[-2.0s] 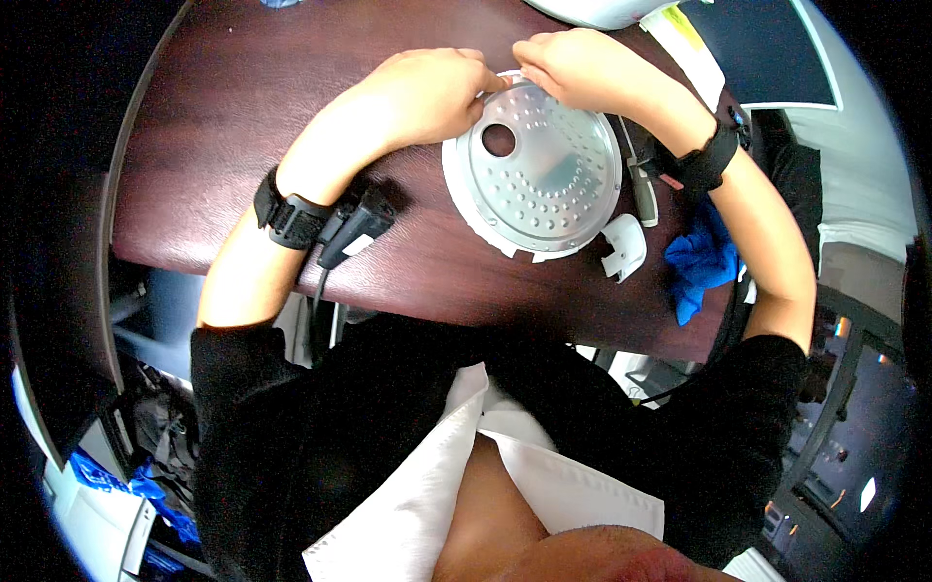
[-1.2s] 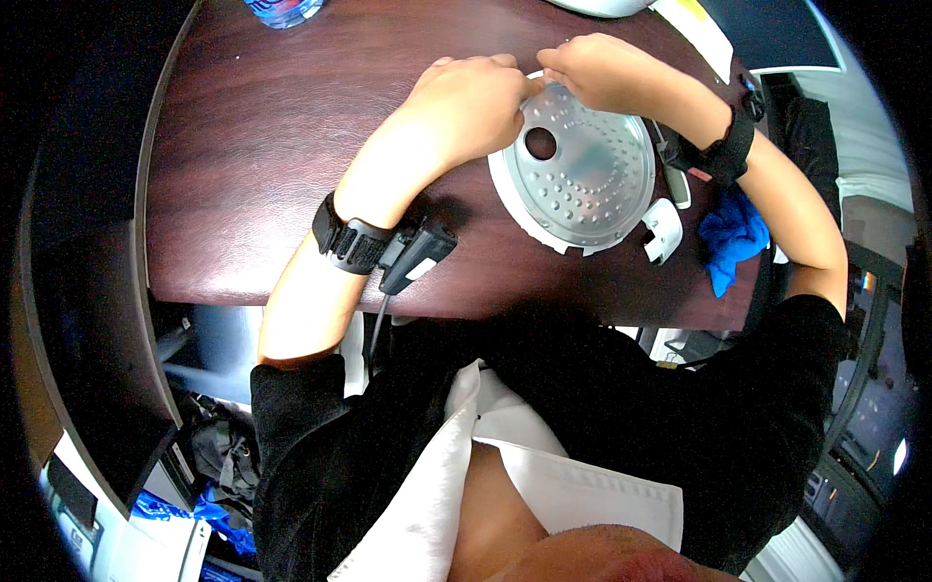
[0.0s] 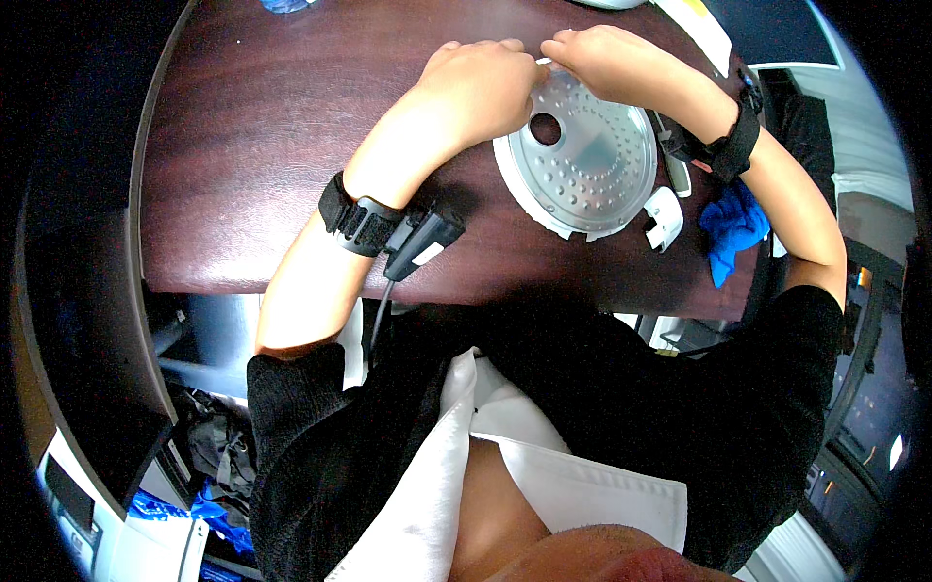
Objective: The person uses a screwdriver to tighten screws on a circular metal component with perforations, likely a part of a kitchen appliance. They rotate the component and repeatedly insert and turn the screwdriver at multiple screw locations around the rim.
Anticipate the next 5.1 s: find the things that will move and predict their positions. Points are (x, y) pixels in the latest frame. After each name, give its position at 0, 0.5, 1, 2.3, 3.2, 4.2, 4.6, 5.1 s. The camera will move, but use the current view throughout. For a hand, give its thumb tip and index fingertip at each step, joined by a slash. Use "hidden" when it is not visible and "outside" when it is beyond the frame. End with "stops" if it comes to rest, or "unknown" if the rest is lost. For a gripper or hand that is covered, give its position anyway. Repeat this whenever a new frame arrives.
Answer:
round perforated metal lid with white rim: (575, 150) (576, 147) (574, 150) (543, 133) (519, 152) (557, 140) (565, 122) (634, 8)
screwdriver with gray handle: (674, 159) (674, 159) hidden (741, 155) (701, 139) (699, 148) (739, 148) (849, 116)
left hand: (519, 86)/(543, 70) (519, 86)/(540, 71) (522, 88)/(544, 73) (540, 116)/(469, 90) (497, 112)/(422, 80) (520, 68)/(458, 67) (541, 39)/(528, 52) outside
right hand: (569, 64)/(562, 56) (561, 47)/(576, 50) (554, 63)/(570, 66) (672, 113)/(655, 123) (629, 113)/(626, 123) (623, 126)/(626, 138) (664, 126)/(657, 129) (730, 109)/(737, 78)

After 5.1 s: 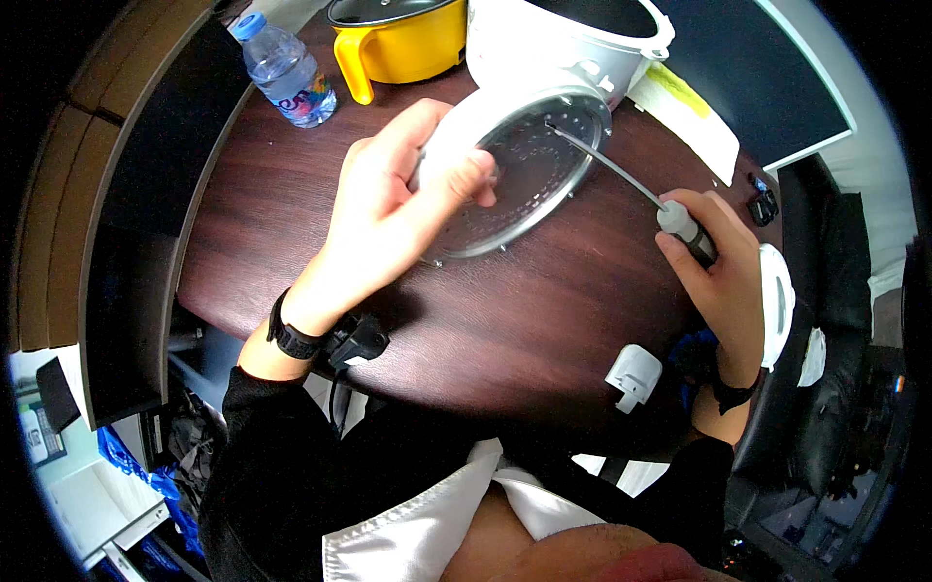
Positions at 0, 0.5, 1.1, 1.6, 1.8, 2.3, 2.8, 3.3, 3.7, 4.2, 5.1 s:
round perforated metal lid with white rim: (510, 163) (534, 170) (545, 167) (531, 160) (523, 159) (513, 156) (516, 157) (517, 154) (516, 152) (515, 151) (512, 167)
screwdriver with gray handle: (651, 198) (673, 200) (672, 201) (673, 201) (678, 199) (680, 207) (681, 211) (681, 208) (676, 208) (674, 204) (659, 195)
left hand: (488, 159)/(484, 147) (557, 152)/(547, 104) (535, 191)/(564, 77) (494, 141)/(542, 83) (540, 132)/(552, 81) (545, 122)/(540, 76) (550, 111)/(550, 70) (543, 106)/(548, 67) (543, 103)/(541, 60) (534, 97)/(540, 54) (557, 121)/(548, 83)
right hand: (664, 239)/(671, 203) (686, 235)/(701, 211) (687, 234)/(704, 211) (688, 236)/(700, 212) (686, 237)/(700, 212) (685, 249)/(698, 228) (684, 252)/(697, 234) (686, 251)/(697, 235) (680, 251)/(693, 239) (677, 248)/(687, 233) (647, 194)/(664, 235)

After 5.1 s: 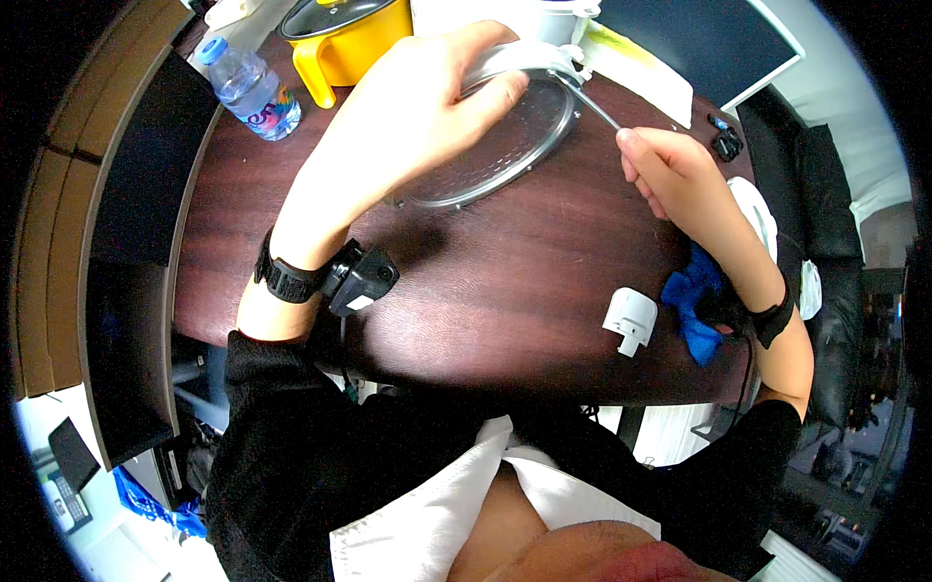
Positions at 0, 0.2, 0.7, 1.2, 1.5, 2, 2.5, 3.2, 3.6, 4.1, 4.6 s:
screwdriver with gray handle: (629, 138) (651, 105) (644, 79) (600, 170) (644, 134) (657, 109) (611, 159) (655, 126) (653, 115) (619, 168) (664, 134)
left hand: (522, 82)/(508, 51) (525, 71)/(500, 48) (523, 66)/(497, 34) (519, 73)/(495, 37) (521, 71)/(501, 35) (525, 75)/(508, 37) (521, 76)/(497, 38) (528, 79)/(508, 40) (526, 82)/(505, 40) (524, 78)/(505, 41) (538, 90)/(524, 52)
right hand: (617, 139)/(640, 176) (630, 113)/(661, 122) (622, 86)/(663, 93) (582, 122)/(621, 201) (618, 136)/(659, 161) (612, 110)/(664, 126) (587, 109)/(633, 190) (610, 119)/(664, 149) (606, 114)/(663, 143) (594, 119)/(636, 202) (620, 126)/(668, 156)

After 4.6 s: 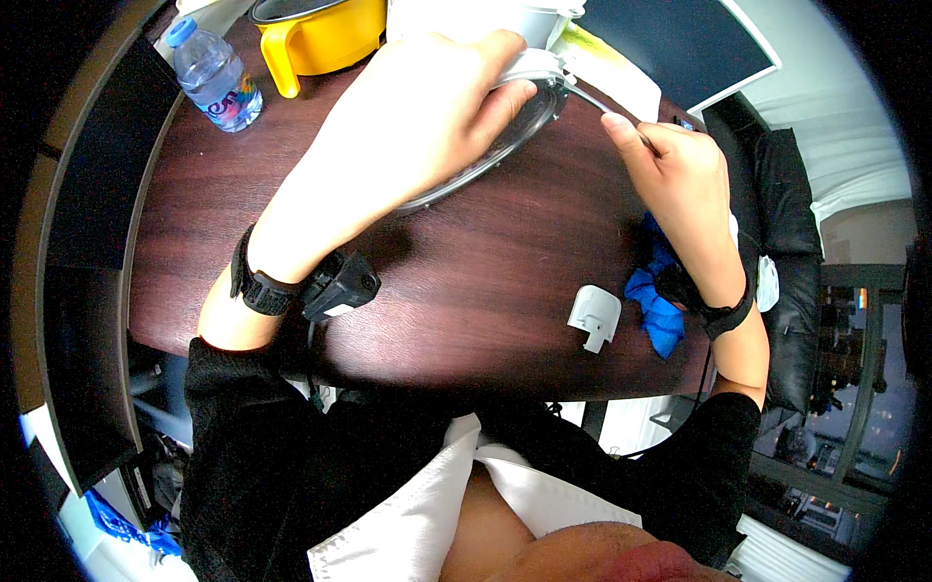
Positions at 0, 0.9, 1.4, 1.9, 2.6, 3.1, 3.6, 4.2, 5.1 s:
screwdriver with gray handle: (642, 138) (638, 138) (607, 147) (609, 165) (651, 146) (645, 146) (683, 138) (597, 188) (621, 153)
right hand: (600, 128)/(643, 160) (598, 130)/(644, 164) (579, 132)/(613, 195) (581, 152)/(612, 194) (622, 142)/(619, 121) (616, 141)/(616, 128) (628, 124)/(643, 122) (572, 137)/(545, 163) (580, 128)/(612, 155)

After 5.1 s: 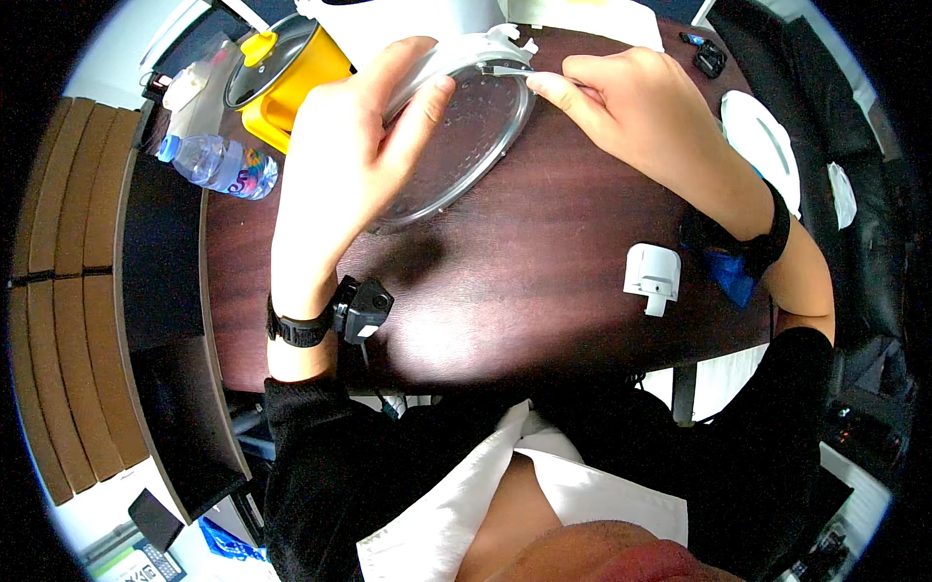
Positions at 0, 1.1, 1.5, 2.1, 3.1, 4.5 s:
screwdriver with gray handle: (600, 95) (603, 105) (597, 98) (623, 87) (612, 101) (595, 115)
right hand: (540, 88)/(595, 100) (536, 95)/(581, 110) (536, 91)/(582, 104) (536, 81)/(593, 85) (545, 97)/(593, 108) (528, 96)/(582, 128)

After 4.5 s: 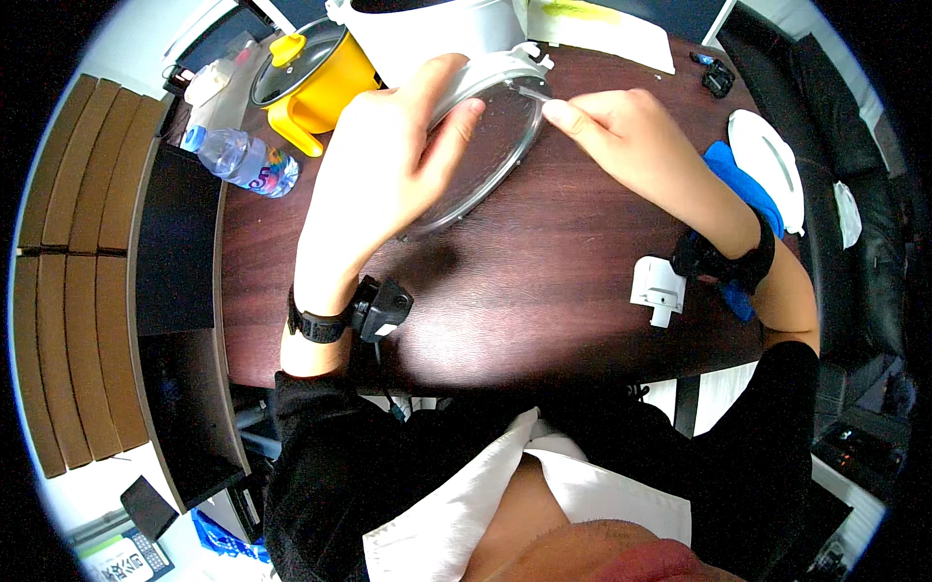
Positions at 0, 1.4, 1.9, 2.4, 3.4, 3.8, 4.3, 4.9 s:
round perforated metal lid with white rim: (473, 143) (476, 141) (475, 147) (472, 145) (472, 144) (460, 147) (447, 141) (449, 147)
screwdriver with gray handle: (607, 131) (614, 123) (620, 121) (603, 159) (612, 122) (598, 121) (599, 95) (575, 148)
left hand: (476, 108)/(457, 74) (482, 106)/(465, 65) (486, 114)/(464, 82) (482, 108)/(460, 74) (480, 105)/(459, 75) (461, 101)/(432, 80) (462, 92)/(429, 76) (467, 94)/(434, 71)
right hand: (545, 111)/(595, 143) (557, 114)/(605, 134) (547, 105)/(596, 127) (543, 106)/(604, 159) (543, 104)/(589, 134) (527, 112)/(579, 125) (501, 94)/(557, 88) (509, 105)/(564, 153)

